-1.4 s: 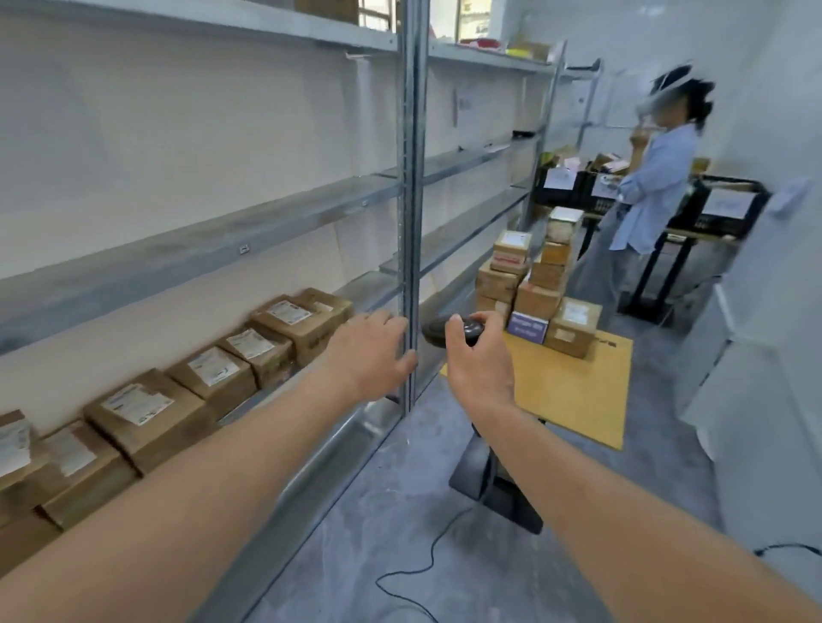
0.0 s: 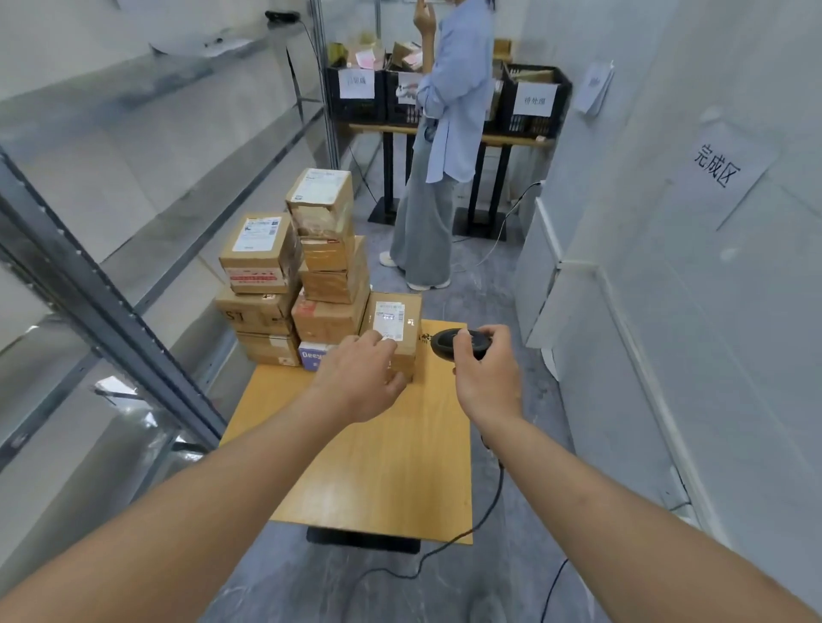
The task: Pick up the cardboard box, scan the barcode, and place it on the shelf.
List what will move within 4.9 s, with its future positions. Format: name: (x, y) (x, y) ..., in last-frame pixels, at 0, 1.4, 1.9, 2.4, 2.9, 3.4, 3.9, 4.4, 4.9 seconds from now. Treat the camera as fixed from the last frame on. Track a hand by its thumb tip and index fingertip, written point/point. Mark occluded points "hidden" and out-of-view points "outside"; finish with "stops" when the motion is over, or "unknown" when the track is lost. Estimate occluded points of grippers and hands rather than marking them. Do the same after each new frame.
black corded barcode scanner: (459, 344) (445, 330) (467, 339) (475, 336) (476, 336) (474, 350) (385, 373) (242, 416) (34, 451)
large brown box with blue-outlined sticker: (392, 328) (400, 326) (420, 326) (433, 326) (428, 342) (381, 380) (287, 422) (95, 500) outside
left hand: (403, 372)/(391, 349) (427, 350)/(383, 310) (426, 326)/(410, 303) (435, 333)/(422, 299) (428, 362)/(403, 320) (386, 420)/(343, 368) (298, 473)/(224, 426) (107, 559)/outside outside
right hand: (466, 330)/(474, 336) (448, 319)/(454, 327) (467, 328)/(475, 340) (478, 325)/(483, 335) (481, 324)/(482, 332) (488, 329)/(492, 344) (395, 348)/(398, 359) (245, 388)/(262, 395) (6, 435)/(60, 430)

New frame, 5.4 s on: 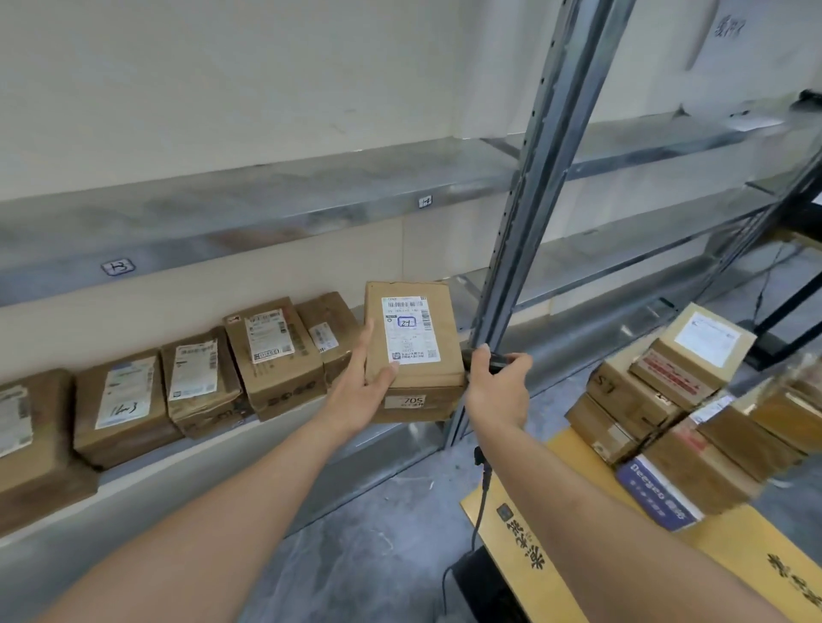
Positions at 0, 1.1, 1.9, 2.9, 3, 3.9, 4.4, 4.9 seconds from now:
black corded barcode scanner: (487, 362) (458, 312) (442, 300) (442, 302) (440, 304) (595, 473) outside outside
large brown box with blue-outlined sticker: (412, 347) (400, 326) (385, 314) (380, 307) stops
left hand: (399, 360)/(372, 314) (411, 319)/(380, 309) (401, 316)/(375, 293) (409, 308)/(404, 298) (408, 310)/(403, 297) (525, 459)/(529, 411) outside outside
right hand: (490, 348)/(502, 364) (458, 301)/(467, 314) (441, 291)/(451, 302) (447, 292)/(453, 304) (445, 293)/(450, 306) (618, 464)/(625, 483) outside outside

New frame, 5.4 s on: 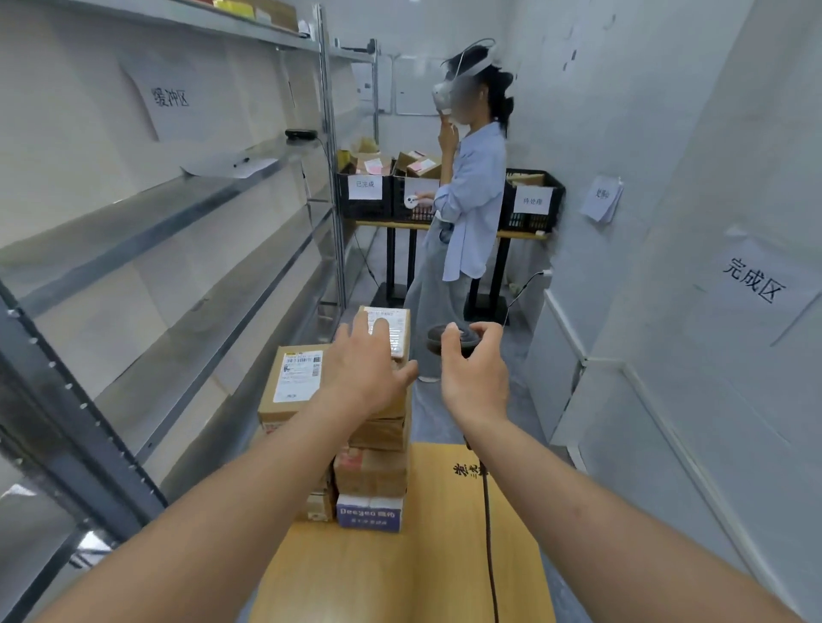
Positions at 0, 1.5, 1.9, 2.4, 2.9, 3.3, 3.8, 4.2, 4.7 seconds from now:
black corded barcode scanner: (453, 340) (507, 393) (504, 442) (440, 525) outside hidden hidden hidden hidden
small pale taped box: (384, 334) (392, 375) (372, 413) (306, 478) outside hidden hidden hidden hidden
left hand: (417, 359)/(381, 323) (415, 440)/(377, 353) (390, 480)/(362, 390) (349, 562)/(267, 471) outside unknown
right hand: (457, 325)/(468, 332) (518, 377)/(516, 375) (511, 426)/(508, 419) (449, 503)/(440, 490) outside unknown

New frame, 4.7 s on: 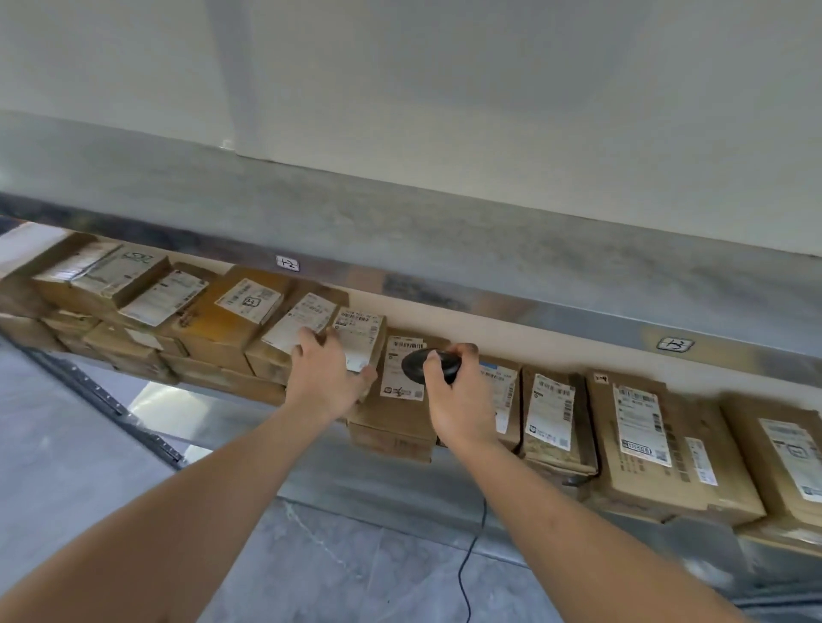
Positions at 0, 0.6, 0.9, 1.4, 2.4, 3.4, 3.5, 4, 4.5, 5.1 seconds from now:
black corded barcode scanner: (430, 366) (425, 362) (463, 381) (679, 539) hidden hidden hidden hidden hidden hidden
left hand: (375, 366)/(336, 343) (370, 353)/(355, 325) (392, 357)/(391, 329) (576, 492)/(569, 433) unknown
right hand: (433, 354)/(443, 355) (427, 352)/(438, 353) (462, 364)/(476, 375) (707, 531)/(711, 539) unknown

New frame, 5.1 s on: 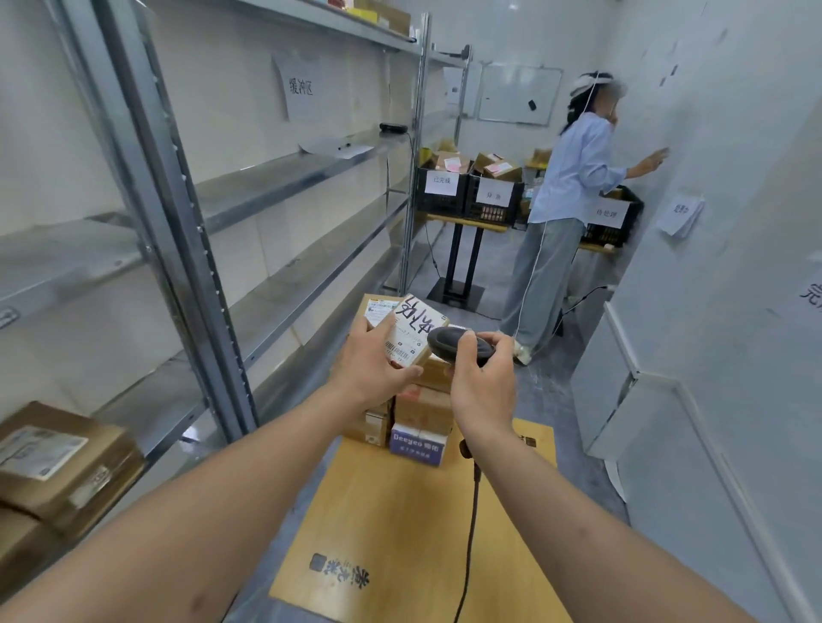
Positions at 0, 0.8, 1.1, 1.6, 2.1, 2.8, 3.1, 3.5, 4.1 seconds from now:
black corded barcode scanner: (460, 344) (283, 387) (138, 483) outside hidden hidden outside hidden hidden
small yellow-taped box with handwritten label: (414, 330) (215, 405) (20, 552) hidden hidden hidden hidden hidden hidden
left hand: (422, 367)/(387, 309) (248, 429)/(193, 389) (98, 553)/outside outside unknown
right hand: (472, 332)/(475, 336) (287, 368)/(297, 368) (134, 462)/(151, 454) outside unknown

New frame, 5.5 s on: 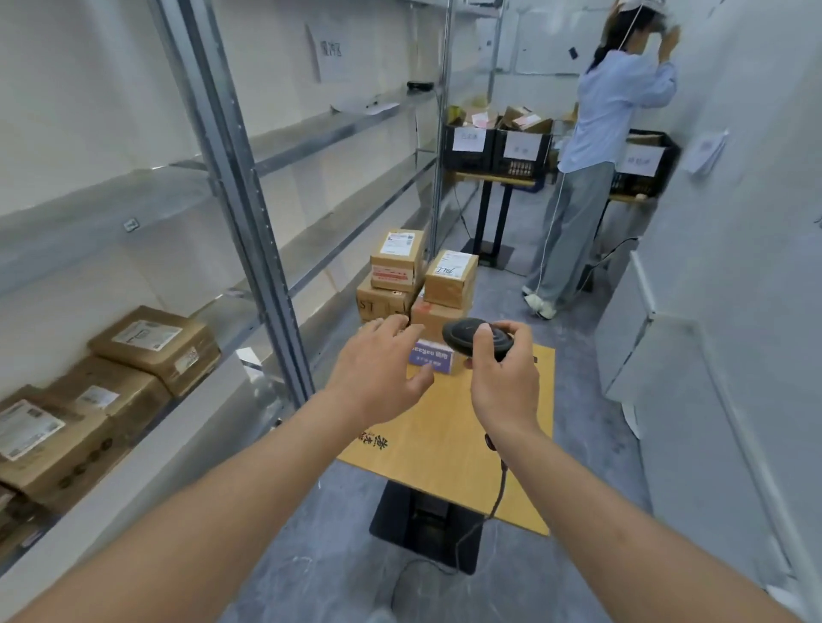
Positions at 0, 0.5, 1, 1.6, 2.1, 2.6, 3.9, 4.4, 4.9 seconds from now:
black corded barcode scanner: (477, 338) (494, 282) (505, 268) (500, 282) (494, 289) (503, 291) (459, 265) (287, 317) outside
brown box marked 786: (451, 277) (451, 277) (451, 277) (453, 286) (455, 296) (462, 295) (392, 285) (216, 350) outside
left hand: (434, 362)/(422, 320) (458, 293)/(453, 269) (474, 272)/(457, 255) (475, 288)/(436, 262) (455, 280)/(447, 273) (458, 287)/(454, 260) (399, 294)/(376, 250) (197, 375)/(153, 323) outside
right hand: (485, 325)/(488, 330) (501, 270)/(504, 278) (508, 259)/(510, 266) (504, 273)/(507, 281) (496, 279)/(500, 288) (507, 280)/(511, 290) (465, 243)/(466, 255) (290, 295)/(302, 306) outside/(26, 421)

